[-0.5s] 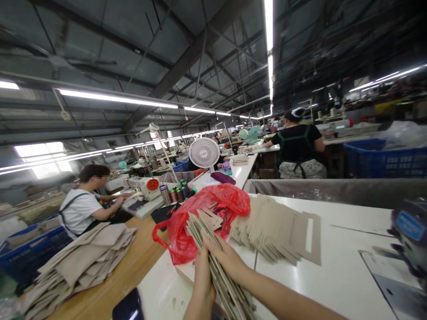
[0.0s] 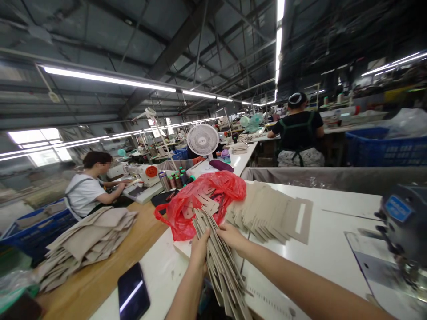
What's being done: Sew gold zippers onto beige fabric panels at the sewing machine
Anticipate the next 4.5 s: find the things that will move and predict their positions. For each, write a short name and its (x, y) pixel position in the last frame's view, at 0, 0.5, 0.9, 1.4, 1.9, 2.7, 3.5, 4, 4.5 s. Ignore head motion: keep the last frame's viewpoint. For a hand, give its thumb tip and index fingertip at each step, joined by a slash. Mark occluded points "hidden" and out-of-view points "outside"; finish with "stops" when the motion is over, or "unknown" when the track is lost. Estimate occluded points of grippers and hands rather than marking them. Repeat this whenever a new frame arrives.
bundle of beige fabric strips: (219, 262) (226, 260) (240, 259) (389, 314) (388, 318) hidden outside outside outside
small stack of beige fabric strips: hidden hidden hidden hidden hidden (312, 284) (301, 284) (339, 313) (344, 317)
right hand: (209, 226)/(208, 234) (212, 229)/(213, 235) (235, 243)/(231, 230) (364, 255)/(355, 250) (347, 270)/(372, 241) unknown

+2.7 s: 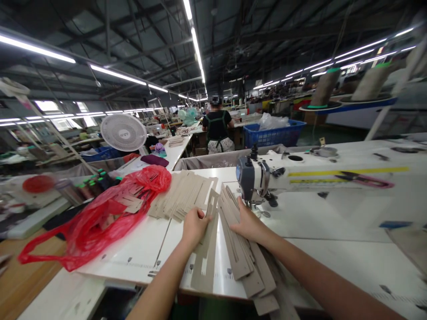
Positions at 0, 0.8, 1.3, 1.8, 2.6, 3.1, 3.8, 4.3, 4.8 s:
small stack of beige fabric strips: (206, 244) (198, 249) (217, 255) (217, 256) (215, 255) (216, 254) stops
left hand: (210, 217)/(202, 219) (199, 223)/(205, 218) (230, 229)/(219, 222) (226, 227)/(218, 221) (209, 232)/(216, 223) (229, 231)/(218, 224) (211, 234)/(218, 220) (214, 229)/(217, 223) (225, 224)/(219, 224)

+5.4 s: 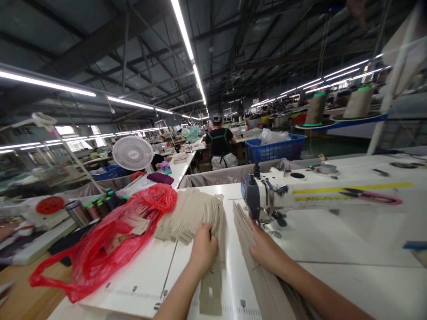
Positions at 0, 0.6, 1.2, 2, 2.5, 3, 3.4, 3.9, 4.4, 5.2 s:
bundle of beige fabric strips: (259, 265) (254, 258) (256, 279) (257, 282) (253, 281) (253, 281) (252, 281) (251, 279) (249, 279) (246, 275)
small stack of beige fabric strips: (212, 256) (217, 212) stops
left hand: (210, 237)/(217, 231) (232, 224)/(232, 227) (238, 242)/(240, 249) (247, 277)/(242, 261) (237, 269)/(237, 260) (244, 272)/(239, 261) (230, 281)/(231, 249) (246, 272)/(239, 265) (234, 278)/(234, 254) (232, 271)/(237, 263)
right hand: (253, 246)/(247, 214) (245, 247)/(245, 215) (247, 255)/(247, 225) (241, 249)/(244, 225) stops

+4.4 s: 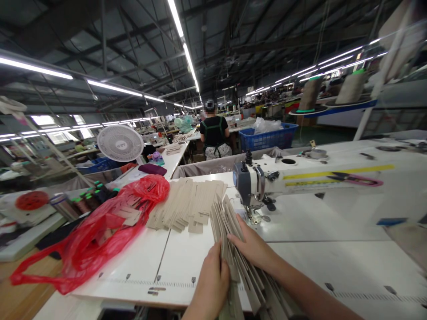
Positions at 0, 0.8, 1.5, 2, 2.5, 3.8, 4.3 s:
left hand: (224, 262)/(225, 240) (223, 255)/(227, 248) (222, 259)/(228, 239) (223, 249)/(226, 239) (232, 246)/(224, 239) (232, 244)/(232, 244) (233, 251)/(233, 251)

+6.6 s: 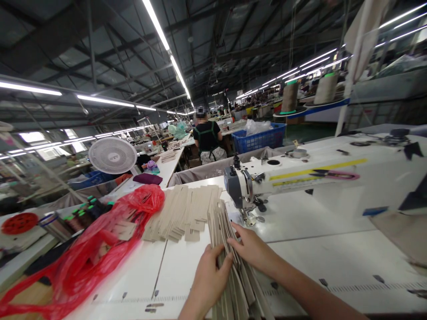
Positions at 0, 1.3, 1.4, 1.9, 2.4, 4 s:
red plastic bag: (101, 249) (101, 249) (101, 249) (101, 249) (101, 249) (100, 223)
bundle of beige fabric strips: (231, 262) (230, 261) (231, 260) (227, 247) (209, 215) (195, 208)
left hand: (230, 254)/(230, 246) (224, 259)/(222, 243) (222, 261)/(222, 243) (225, 251)/(230, 240) (204, 208)/(203, 193) (92, 196)/(86, 197)
right hand: (230, 239)/(227, 224) (235, 241)/(229, 237) (242, 239)/(234, 234) (228, 236)/(226, 224) (209, 203)/(209, 199) (192, 206)/(200, 198)

